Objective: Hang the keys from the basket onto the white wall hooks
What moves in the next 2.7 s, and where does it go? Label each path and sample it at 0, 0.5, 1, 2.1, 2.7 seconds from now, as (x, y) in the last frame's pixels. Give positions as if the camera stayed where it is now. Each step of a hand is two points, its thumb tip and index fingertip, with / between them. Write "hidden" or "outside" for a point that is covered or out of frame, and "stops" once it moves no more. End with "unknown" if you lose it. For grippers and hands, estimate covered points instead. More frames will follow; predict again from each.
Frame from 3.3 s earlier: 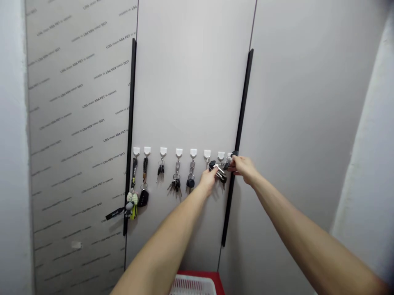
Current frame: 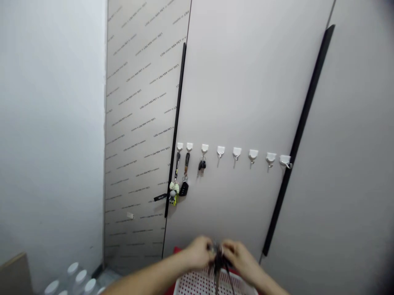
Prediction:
black lanyard keychain with green charms: (174, 190) (174, 180) (178, 173) (209, 277) (206, 273)
car key fob with leather strap: (185, 179) (185, 175) (184, 169) outside hidden
small bunch of black-headed keys: (202, 166) (202, 166) (207, 151) outside hidden
left hand: (213, 259)/(217, 260) (183, 181)/(176, 170) (178, 161)/(179, 162) outside (220, 228)/(226, 269)
right hand: (221, 249)/(223, 261) (206, 182)/(208, 177) (207, 156)/(207, 157) outside (279, 251)/(277, 284)

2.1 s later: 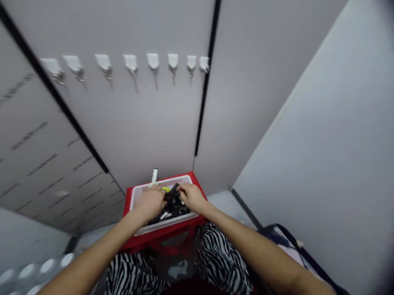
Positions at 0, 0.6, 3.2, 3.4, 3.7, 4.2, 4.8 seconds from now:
black lanyard keychain with green charms: (159, 189) (156, 189) (156, 189) (156, 189) (158, 190) (160, 190) (161, 180)
left hand: (165, 201)/(166, 196) (144, 153)/(155, 181) unknown
right hand: (181, 192)/(176, 193) (195, 146)/(193, 168) (176, 187)/(180, 204) (174, 192)/(182, 201) (172, 194)/(171, 187) (169, 180)/(167, 181) (162, 165)/(163, 158)

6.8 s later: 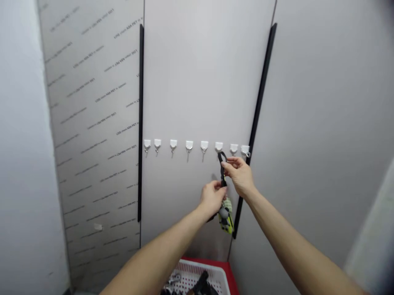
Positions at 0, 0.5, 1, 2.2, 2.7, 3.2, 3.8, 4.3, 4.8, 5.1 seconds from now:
black lanyard keychain with green charms: (225, 205) (147, 188) (146, 192) (143, 188) stops
car key fob with leather strap: hidden hidden hidden outside (170, 289) (181, 282) (174, 252) (158, 181) (158, 176) (156, 170)
left hand: (225, 188)/(225, 187) (148, 176)/(151, 174) (145, 179)/(147, 178) outside (167, 294)/(167, 285) outside/(178, 286) (174, 252)/(180, 252) (154, 176)/(158, 176) unknown
right hand: (222, 163)/(227, 161) (145, 155)/(150, 153) (139, 159)/(144, 159) outside/(177, 288) outside/(177, 285) (183, 276)/(185, 268) (173, 237)/(177, 232) (151, 166)/(155, 165) (153, 158)/(155, 158) (159, 177)/(160, 178)

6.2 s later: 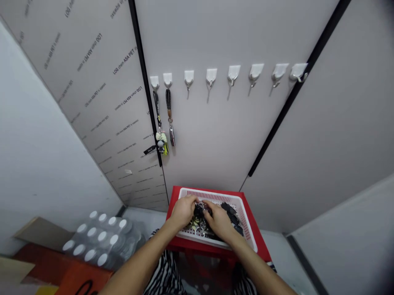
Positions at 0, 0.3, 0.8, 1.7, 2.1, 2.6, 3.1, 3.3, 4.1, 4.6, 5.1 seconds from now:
splayed keys on silver clip: hidden hidden hidden hidden hidden hidden (209, 217) (210, 219) (208, 212) (213, 206) (212, 188)
round-headed keys on silver clip: (199, 210) (199, 207) (208, 211) (192, 134) (190, 113) (188, 117) stops
left hand: (194, 203)/(199, 204) (192, 202)/(198, 202) (202, 213)/(209, 201) (191, 120)/(193, 124) (187, 98)/(189, 103) (182, 127)/(181, 121) (206, 218)/(211, 212) (205, 217)/(210, 215) (204, 203)/(201, 205) (203, 200)/(200, 198) (208, 178)/(209, 174)
right hand: (205, 211)/(201, 201) (206, 211)/(200, 197) (211, 202)/(212, 200) (191, 113)/(193, 109) (188, 91)/(188, 91) (195, 130)/(193, 126) (215, 219)/(210, 213) (213, 223)/(208, 214) (205, 215)/(202, 208) (213, 206)/(212, 203) (214, 174)/(210, 175)

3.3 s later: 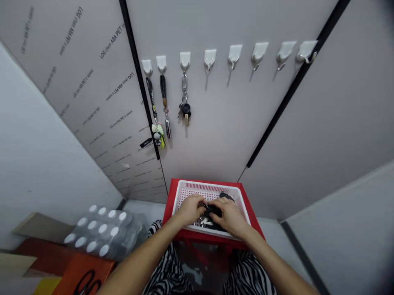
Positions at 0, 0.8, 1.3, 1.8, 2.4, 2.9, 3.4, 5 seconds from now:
small bunch of black-headed keys: hidden hidden hidden hidden hidden hidden (215, 207) (212, 198)
splayed keys on silver clip: (209, 210) (206, 203) (211, 197) (210, 180) (211, 98) (205, 103) stops
left hand: (204, 208)/(208, 205) (202, 194)/(199, 197) (201, 191)/(198, 190) (207, 169)/(207, 165) (208, 93)/(208, 90) (196, 130)/(198, 122) (214, 213)/(215, 206) (214, 201)/(213, 193)
right hand: (211, 214)/(206, 205) (204, 206)/(201, 200) (211, 197)/(210, 194) (212, 165)/(208, 166) (208, 72)/(206, 78) (214, 116)/(212, 113) (223, 211)/(219, 208) (217, 194)/(216, 200)

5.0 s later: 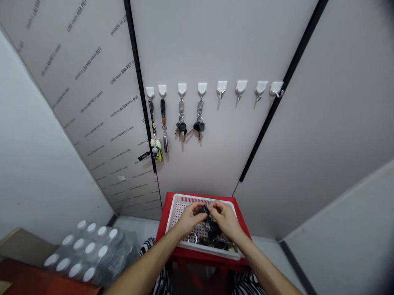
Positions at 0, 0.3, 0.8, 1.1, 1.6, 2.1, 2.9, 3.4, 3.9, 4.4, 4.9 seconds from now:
small bunch of black-headed keys: (206, 212) (211, 181) (223, 102) (220, 107) stops
keys with black oval remote: hidden hidden hidden hidden hidden (207, 221) (209, 219) (224, 175) (238, 110) (234, 113) (234, 113)
left hand: (207, 216)/(206, 207) (212, 184)/(210, 179) (222, 100)/(218, 99) (219, 108)/(216, 107) (207, 173)/(209, 167) (202, 221)/(207, 217) (206, 211)/(209, 209) (221, 176)/(226, 176) (235, 118)/(234, 112) (219, 157)/(221, 151) (211, 217)/(210, 210)
right hand: (209, 208)/(209, 214) (216, 175)/(216, 181) (226, 93)/(225, 98) (224, 99)/(222, 103) (221, 170)/(217, 170) (211, 225)/(209, 222) (212, 211)/(209, 213) (230, 165)/(228, 168) (245, 92)/(246, 97) (243, 125)/(241, 123) (218, 216)/(216, 211)

